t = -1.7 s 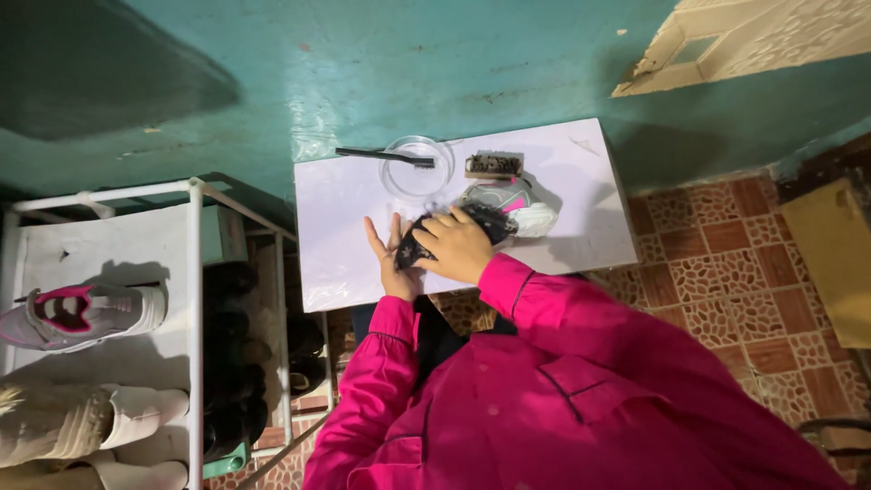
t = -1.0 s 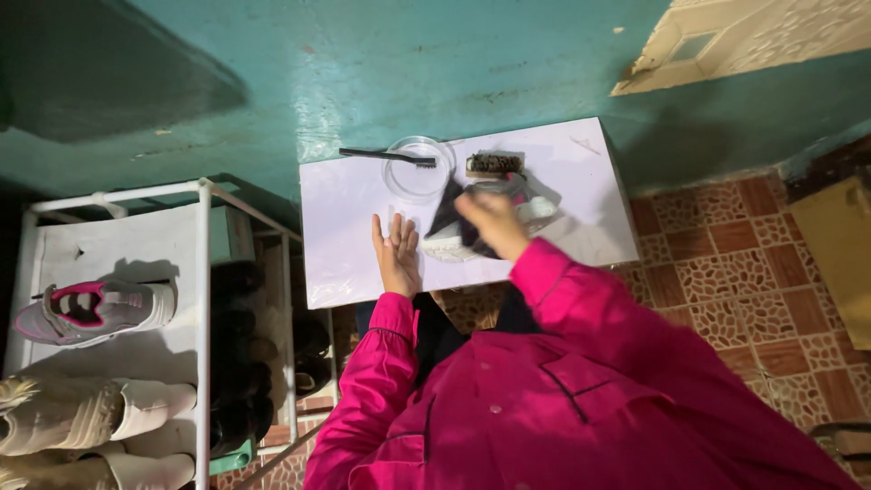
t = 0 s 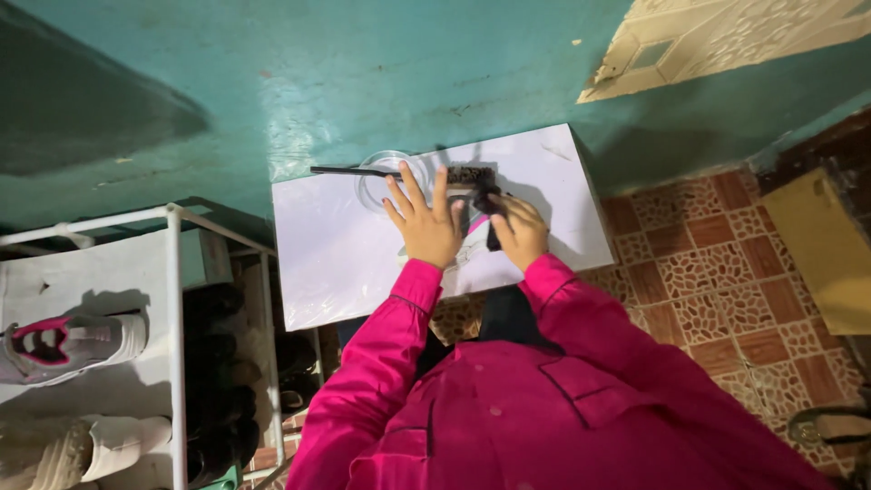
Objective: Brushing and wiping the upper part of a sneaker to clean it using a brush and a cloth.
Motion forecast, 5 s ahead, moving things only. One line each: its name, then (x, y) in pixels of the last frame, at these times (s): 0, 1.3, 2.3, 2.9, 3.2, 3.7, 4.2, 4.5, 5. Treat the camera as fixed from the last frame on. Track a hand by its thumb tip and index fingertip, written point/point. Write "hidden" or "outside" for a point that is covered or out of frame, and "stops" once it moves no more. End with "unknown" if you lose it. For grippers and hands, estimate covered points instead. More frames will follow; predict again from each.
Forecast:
grey and pink sneaker: (475, 238) (475, 235) (480, 233) (475, 230) (463, 226) (463, 224) (457, 250) (465, 221) (468, 229)
black floral cloth: (491, 211) (478, 192) (496, 197) (508, 202) (500, 212) (504, 221) (480, 204) (494, 219) (499, 211)
left hand: (460, 201)/(441, 167) (466, 223)/(451, 181) (473, 233)/(465, 193) (456, 217)/(429, 184) (458, 211)/(426, 180) (469, 218)/(427, 181) (459, 228)/(429, 187) (458, 214)/(423, 176) (447, 223)/(401, 181)
right hand: (494, 214)/(494, 207) (485, 203)/(488, 198) (478, 209)/(482, 179) (507, 208)/(501, 201) (450, 249)/(447, 234) (474, 253)/(477, 248) (452, 223)/(446, 221) (457, 249)/(461, 247) (502, 194)/(493, 205)

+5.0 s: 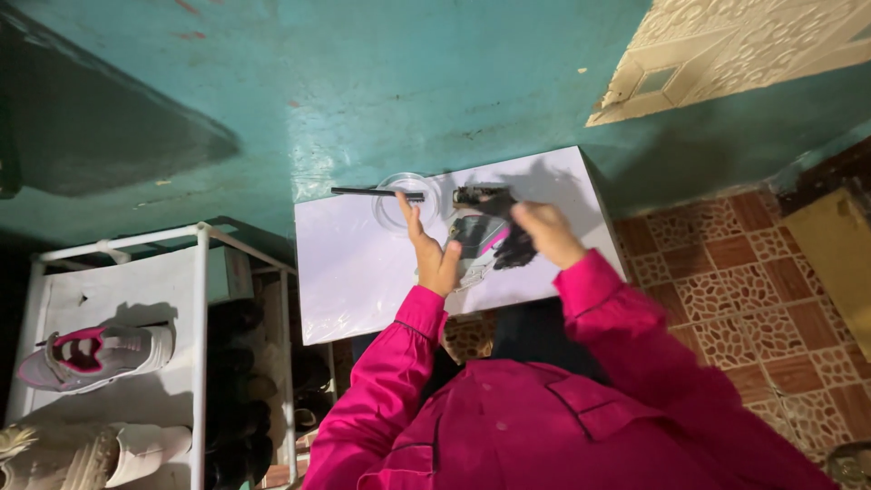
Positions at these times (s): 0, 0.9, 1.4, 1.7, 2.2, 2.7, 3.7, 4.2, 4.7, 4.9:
grey and pink sneaker: (479, 245) (475, 248) (474, 243) (481, 247) (476, 246) (495, 249) (497, 246) (501, 249) (474, 253) (472, 250)
black floral cloth: (510, 229) (493, 224) (502, 237) (521, 219) (664, 190) (638, 186) (563, 223) (645, 227) (520, 242) (514, 253)
left hand: (460, 239)/(416, 200) (461, 240)/(411, 202) (469, 241)/(421, 203) (492, 254)/(450, 212) (493, 259)/(457, 218) (513, 295)/(510, 251) (510, 292)/(511, 252) (510, 290)/(513, 249) (495, 258)/(497, 244) (498, 263)/(494, 253)
right hand: (513, 212)/(504, 223) (493, 212)/(480, 226) (452, 259)/(457, 257) (516, 187)/(510, 189) (729, 179)/(722, 149) (701, 169)/(665, 135) (617, 192)/(591, 183) (705, 181)/(678, 154) (537, 221)/(523, 213) (509, 242)/(514, 232)

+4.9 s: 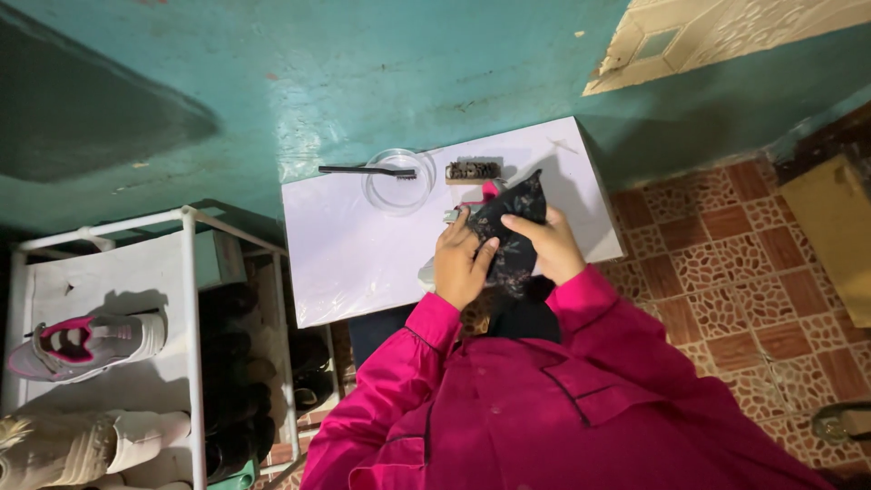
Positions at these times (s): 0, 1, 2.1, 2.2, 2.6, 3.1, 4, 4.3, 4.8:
grey and pink sneaker: (465, 229) (463, 234) (469, 230) (467, 231) (472, 235) (471, 239) (471, 236) (470, 245) (475, 250)
black floral cloth: (509, 231) (494, 219) (503, 213) (493, 215) (503, 215) (508, 229) (508, 211) (480, 220) (483, 227)
left hand: (493, 242)/(489, 231) (498, 253)/(491, 245) (491, 250)/(484, 229) (490, 250)/(483, 229) (492, 253)/(489, 231) (480, 251)/(476, 236) (449, 227)/(453, 222) stops
right hand: (503, 220)/(508, 209) (504, 242)/(491, 200) (504, 187)/(501, 187) (480, 200)/(488, 176) (493, 192)/(509, 196) (517, 203)/(517, 196) (516, 181)/(512, 205) (473, 213)/(489, 220) (461, 234)/(489, 236)

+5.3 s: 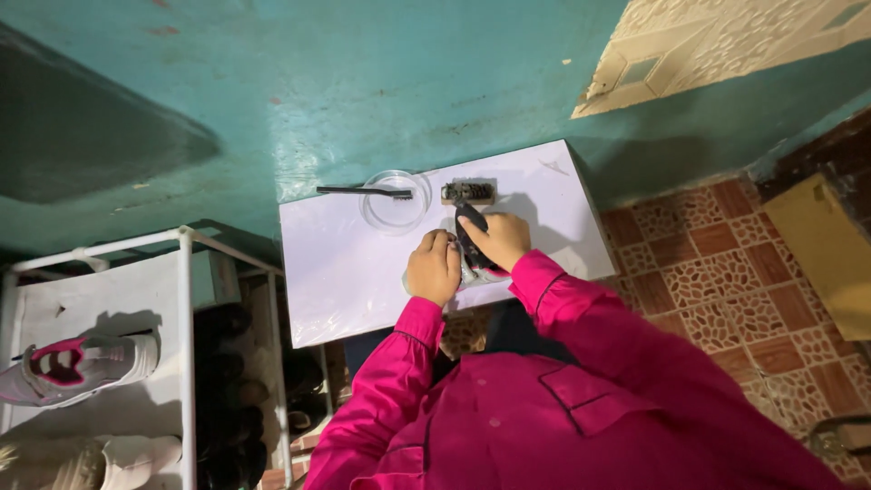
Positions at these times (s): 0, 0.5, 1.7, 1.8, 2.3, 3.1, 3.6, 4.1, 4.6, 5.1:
grey and pink sneaker: (470, 268) (467, 259) (472, 258) (469, 258) (470, 257) (470, 254) (468, 262) (458, 270) (442, 274) (490, 265)
black floral cloth: (472, 237) (495, 208) (503, 214) (499, 217) (491, 230) (489, 214) (488, 235) (496, 240) (501, 237) (470, 253)
left hand: (452, 245)/(451, 241) (451, 244)/(451, 241) (450, 243)/(452, 240) (450, 243)/(452, 240) (453, 243)/(455, 239) (452, 244)/(455, 241) (450, 247)/(453, 242) (421, 248)/(427, 244) (405, 262)/(397, 251) (393, 272)/(388, 251)
right hand: (458, 221)/(480, 237) (497, 190)/(498, 211) (499, 218)/(505, 193) (498, 220)/(505, 185) (494, 219)/(488, 228) (500, 223)/(494, 209) (488, 210)/(489, 223) (437, 252)/(447, 242) (435, 256)/(443, 253) (405, 290)/(415, 253)

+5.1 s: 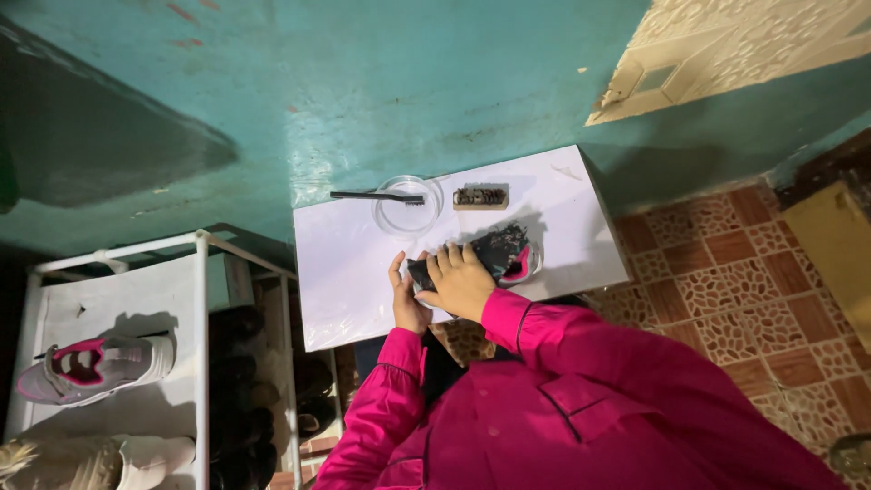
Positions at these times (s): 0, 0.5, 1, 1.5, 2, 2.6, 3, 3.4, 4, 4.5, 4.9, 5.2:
grey and pink sneaker: (504, 267) (507, 259) (506, 261) (465, 273) (451, 276) (454, 276) (475, 264) (470, 267) (475, 267) (471, 267) (478, 263) (484, 258)
black floral cloth: (483, 255) (468, 259) (470, 256) (467, 260) (510, 245) (483, 260) (536, 210) (501, 237) (518, 224) (509, 249) (508, 233) (550, 215)
left hand: (406, 273)/(401, 253) (390, 270)/(412, 250) (377, 271)/(410, 250) (408, 266)/(417, 249) (413, 268)/(417, 252) (437, 275)/(429, 260) (439, 272)/(431, 258) (439, 271)/(432, 258) (438, 272)/(431, 258) (439, 271)/(432, 259) (437, 267)/(434, 259) (429, 267)/(431, 258)
right hand: (418, 292)/(428, 254) (425, 325)/(422, 301) (425, 306)/(406, 282) (470, 260)/(471, 260) (476, 289)/(460, 267) (463, 263)/(491, 251) (547, 187)/(539, 198) (497, 230)/(496, 227) (546, 200)/(535, 208) (513, 235)/(511, 215) (533, 216)/(521, 236) (573, 193)/(554, 194)

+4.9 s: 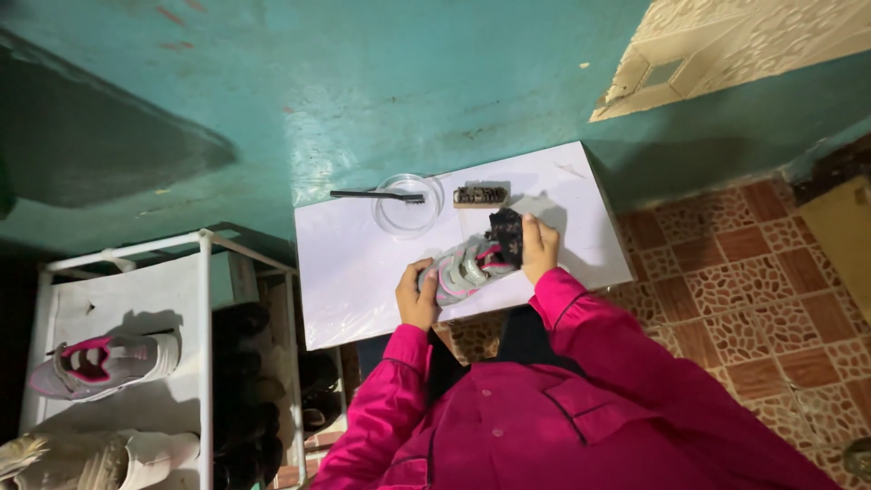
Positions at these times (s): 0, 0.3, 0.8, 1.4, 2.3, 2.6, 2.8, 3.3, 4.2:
black floral cloth: (506, 235) (549, 217) (505, 237) (510, 219) (505, 253) (497, 248) (503, 245) (515, 239) (571, 227)
right hand: (531, 218)/(520, 238) (573, 195)/(553, 196) (523, 215)/(515, 231) (523, 215)/(513, 219) (528, 224)/(506, 215) (525, 213)/(518, 233) (531, 207)/(523, 229) (526, 202)/(517, 215) (603, 197)/(600, 211)

